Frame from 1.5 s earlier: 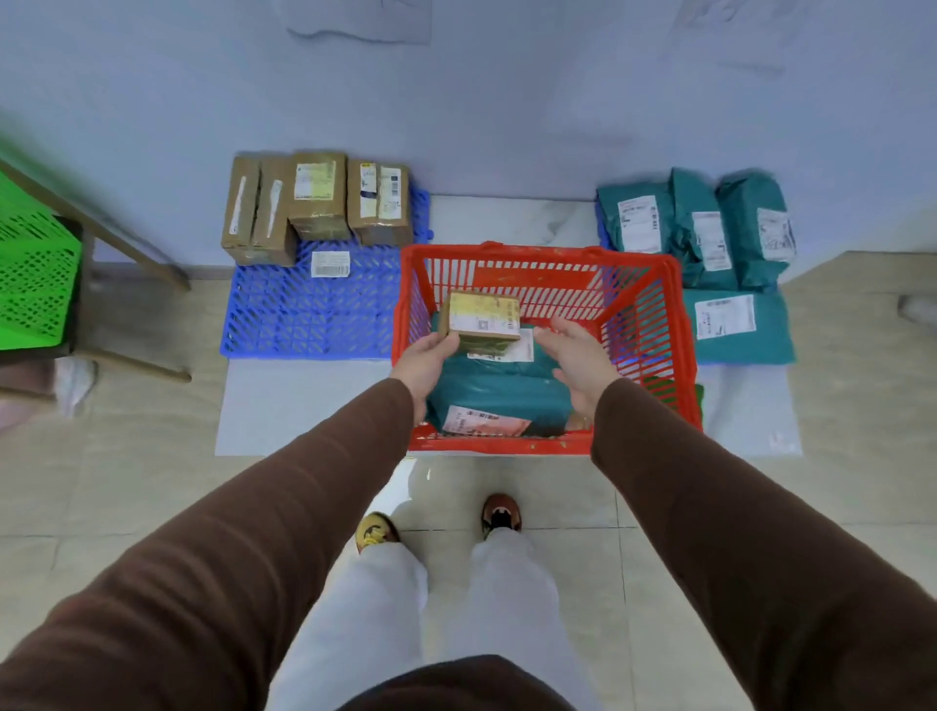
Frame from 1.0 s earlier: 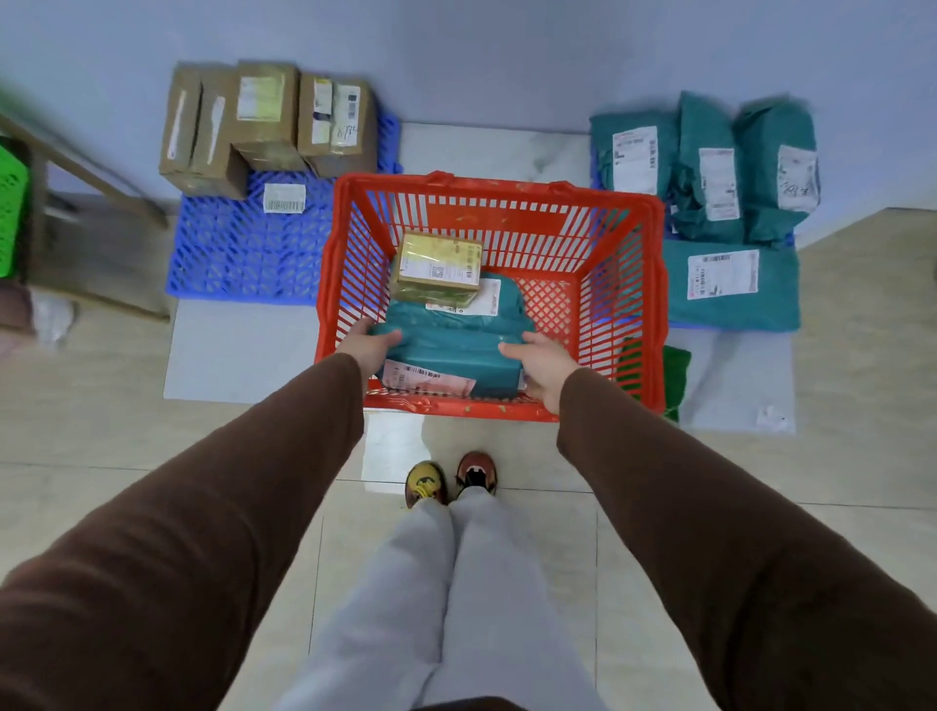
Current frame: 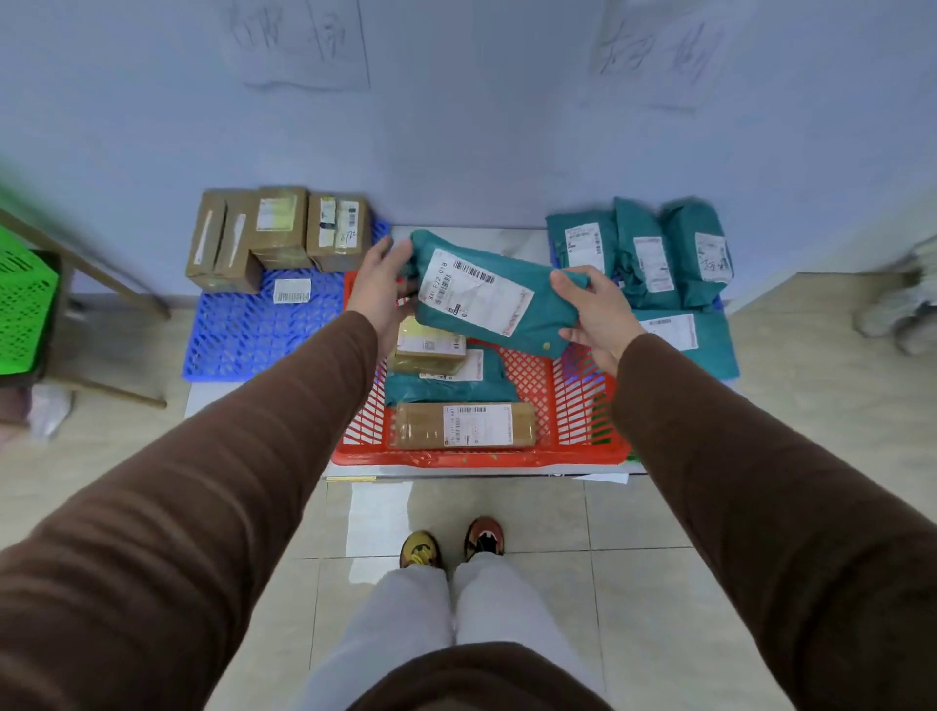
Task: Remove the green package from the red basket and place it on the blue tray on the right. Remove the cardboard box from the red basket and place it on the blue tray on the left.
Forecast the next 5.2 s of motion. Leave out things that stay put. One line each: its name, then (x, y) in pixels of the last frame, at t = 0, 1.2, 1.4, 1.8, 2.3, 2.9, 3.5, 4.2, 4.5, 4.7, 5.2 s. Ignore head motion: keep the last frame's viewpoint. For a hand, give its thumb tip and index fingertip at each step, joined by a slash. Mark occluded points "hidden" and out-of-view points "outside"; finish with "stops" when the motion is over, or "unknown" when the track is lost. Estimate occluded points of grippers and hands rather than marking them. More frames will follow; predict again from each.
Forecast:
green plastic mailer package: (492, 296) (662, 226) (651, 235) (630, 234) (625, 237) (635, 236) stops
small cardboard box with yellow label: (429, 343) (429, 343) (429, 343) (429, 343) (429, 343) (429, 343) (429, 343) (434, 337) (435, 339) (436, 340) (451, 311)
left hand: (414, 247)/(400, 241) (690, 257)/(663, 242) (675, 259)/(646, 245) (649, 259)/(616, 243) (636, 269)/(600, 254) (657, 247)/(616, 235) (472, 322)/(439, 309) (410, 327)/(387, 323) (400, 333)/(394, 325) (406, 335)/(402, 329) (416, 318)/(406, 310)
right hand: (550, 270)/(555, 275) (719, 249)/(700, 262) (695, 253)/(683, 267) (666, 266)/(669, 261) (659, 275)/(659, 264) (668, 239)/(668, 227) (528, 317)/(537, 305) (471, 330)/(480, 328) (461, 338)/(473, 335) (460, 343)/(468, 343) (477, 316)/(477, 309)

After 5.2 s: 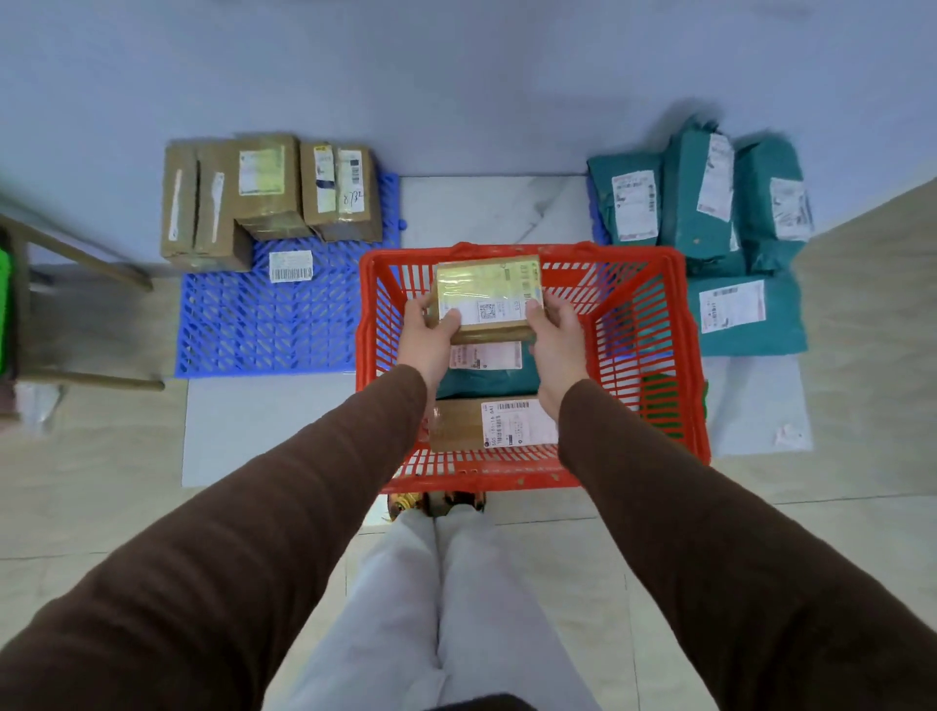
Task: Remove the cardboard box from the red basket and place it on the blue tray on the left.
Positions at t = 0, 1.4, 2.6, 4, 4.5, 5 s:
small cardboard box with yellow label: (489, 295) (205, 286) stops
long cardboard box with white label: (495, 424) (495, 424) (495, 424) (495, 424) (511, 423) (532, 386)
left hand: (454, 314)/(438, 300) (154, 307)/(158, 292) (135, 299)/(123, 273) (446, 395)/(424, 384) (457, 405)/(435, 411) (458, 383)/(435, 376)
right hand: (530, 309)/(528, 298) (223, 298)/(234, 281) (186, 295)/(236, 277) (536, 381)/(534, 378) (555, 397)/(569, 396) (596, 367)/(603, 364)

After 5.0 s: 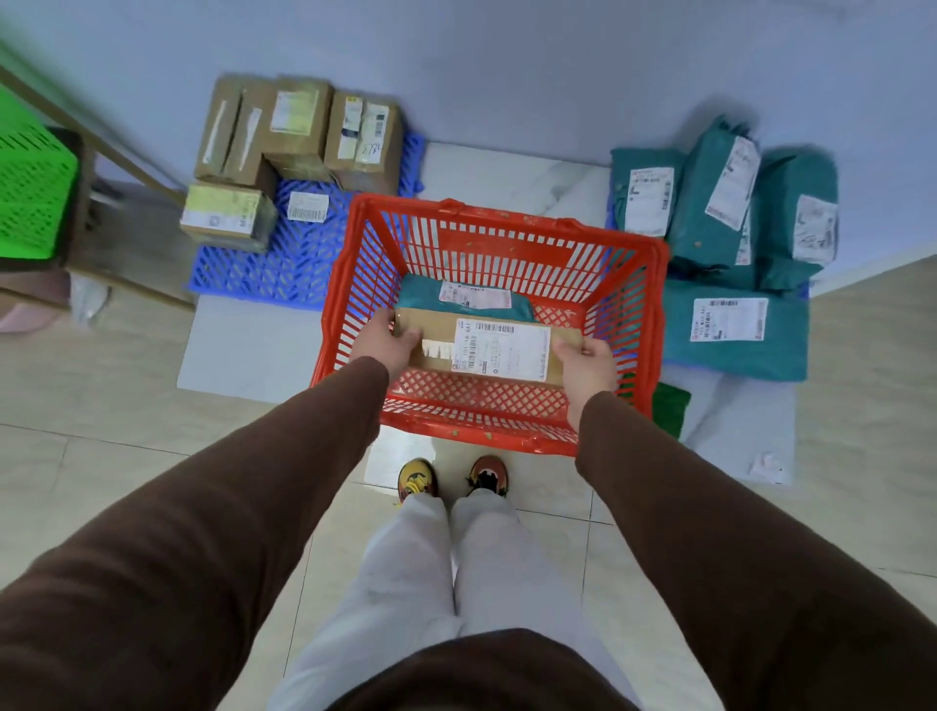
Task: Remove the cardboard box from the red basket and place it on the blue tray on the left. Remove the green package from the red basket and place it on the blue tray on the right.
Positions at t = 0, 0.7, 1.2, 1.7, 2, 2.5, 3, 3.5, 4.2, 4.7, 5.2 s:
long cardboard box with white label: (488, 346) (312, 228) (188, 260) (245, 272) (258, 271) (265, 267) (255, 263) (247, 263) stops
green plastic mailer package: (468, 301) (468, 301) (468, 301) (468, 301) (468, 301) (468, 301) (468, 301) (468, 301) (468, 301) (460, 324) (464, 327)
left hand: (418, 329)/(402, 321) (194, 220)/(178, 201) (77, 258)/(72, 233) (150, 262)/(144, 248) (171, 260)/(165, 246) (176, 249)/(168, 234) (172, 249)/(144, 217) (172, 224)/(160, 179) (391, 291)/(380, 260) (415, 315)/(397, 300) (436, 317)/(409, 306)
right hand: (557, 342)/(566, 341) (395, 212)/(409, 204) (239, 257)/(246, 241) (296, 275)/(301, 260) (306, 278)/(310, 262) (307, 278)/(319, 260) (271, 271)/(298, 256) (205, 217)/(256, 198) (445, 290)/(475, 269) (503, 319)/(521, 309) (498, 327)/(510, 326)

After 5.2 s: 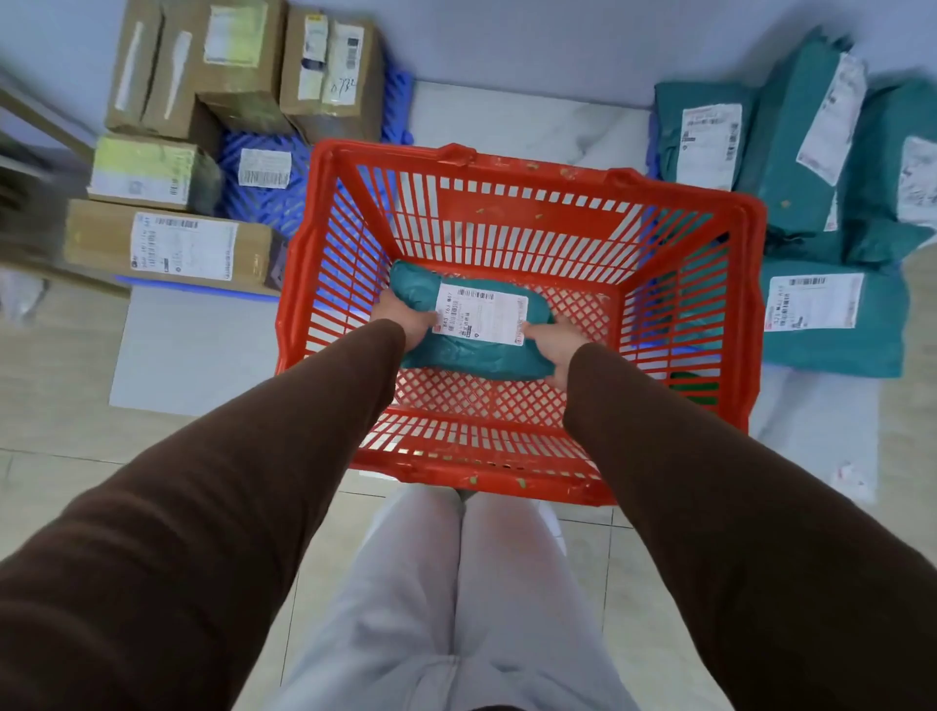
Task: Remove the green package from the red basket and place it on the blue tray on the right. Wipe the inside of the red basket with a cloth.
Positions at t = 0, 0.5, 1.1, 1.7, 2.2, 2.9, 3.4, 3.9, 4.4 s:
green plastic mailer package: (471, 323) (485, 312) (827, 245) outside outside (895, 153) (902, 156) stops
green cloth: (694, 390) (694, 390) (694, 390) (694, 390) (694, 390) (694, 390) (694, 390) (694, 390) (702, 423)
left hand: (437, 313)/(403, 298) (436, 300)/(420, 292) (812, 173)/(636, 136) outside outside (884, 193)/(855, 127) (936, 246)/(907, 192) (744, 419)/(709, 376) (709, 416)/(689, 404)
right hand: (516, 323)/(529, 320) (557, 303)/(558, 301) outside outside outside (934, 215)/outside outside (807, 398)/(803, 365) (714, 420)/(714, 384)

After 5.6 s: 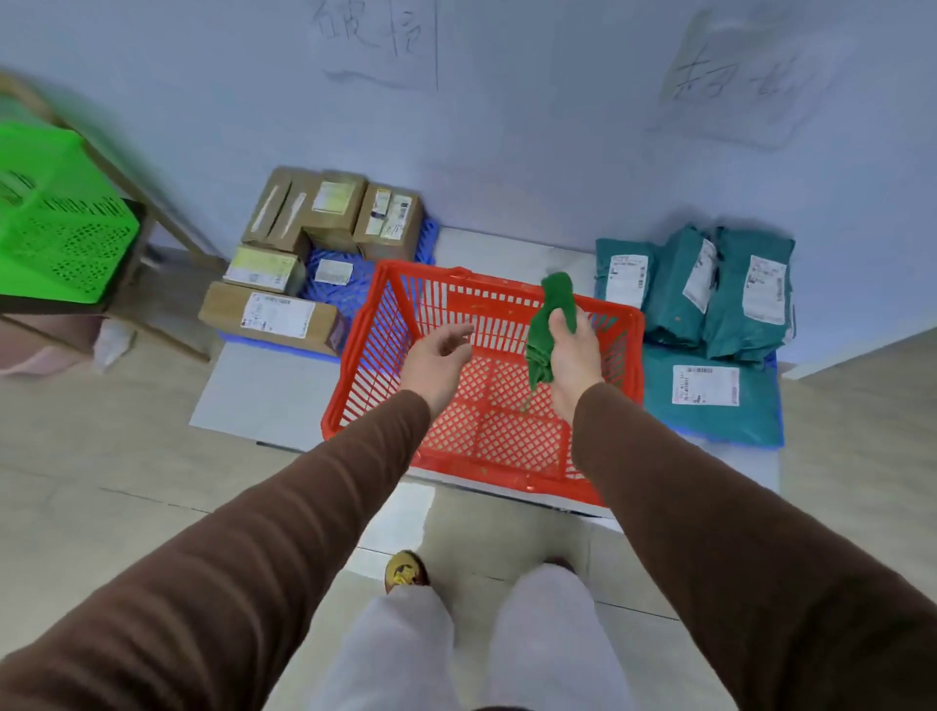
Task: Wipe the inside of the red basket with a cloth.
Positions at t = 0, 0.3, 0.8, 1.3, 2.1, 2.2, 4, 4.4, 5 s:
green cloth: (549, 328) (545, 264) (518, 279) (467, 280) (514, 285) (516, 282) hidden (452, 305) (526, 324)
left hand: (465, 352)/(471, 333) (428, 329)/(435, 312) (388, 320)/(377, 282) (391, 313)/(369, 281) (392, 313)/(379, 281) (394, 312)/(382, 280) unknown
right hand: (551, 313)/(548, 302) (550, 270)/(564, 249) (518, 282)/(535, 268) (469, 291)/(478, 256) (524, 297)/(535, 266) (527, 293)/(537, 266) unknown

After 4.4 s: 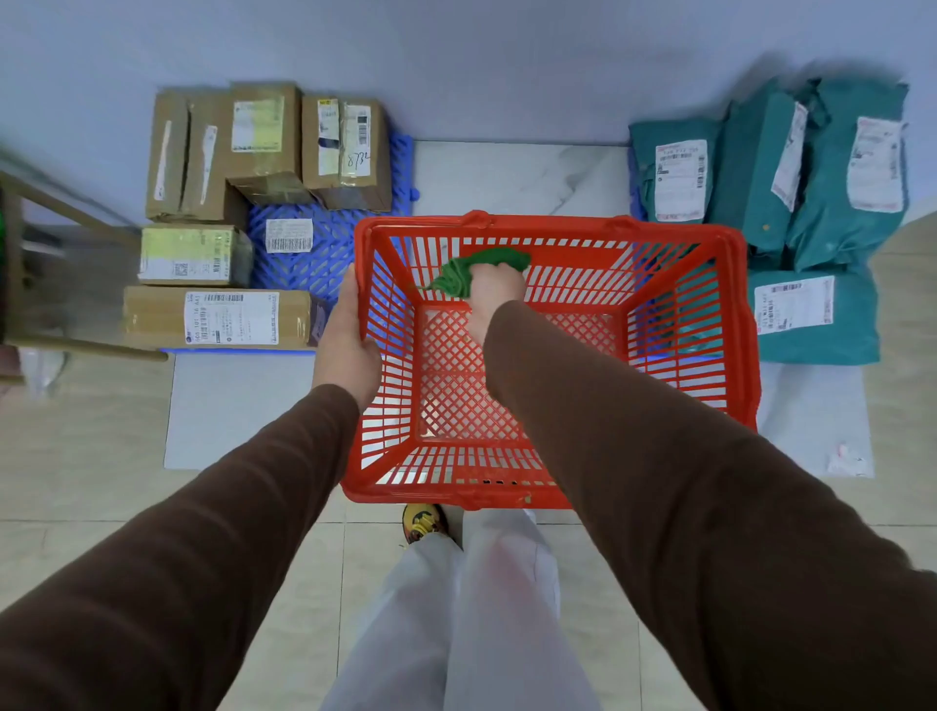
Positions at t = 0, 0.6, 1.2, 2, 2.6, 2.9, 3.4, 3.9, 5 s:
green cloth: (476, 270) (583, 278) (517, 461) (515, 499) (565, 484) (581, 423) (573, 478) (615, 351) (430, 326)
right hand: (475, 280)/(471, 279) (579, 281)/(574, 269) (512, 454)/(514, 435) (534, 500)/(527, 493) (603, 488)/(566, 476) (623, 432)/(590, 401) (585, 477)/(585, 482) (623, 347)/(625, 344) (423, 348)/(423, 307)

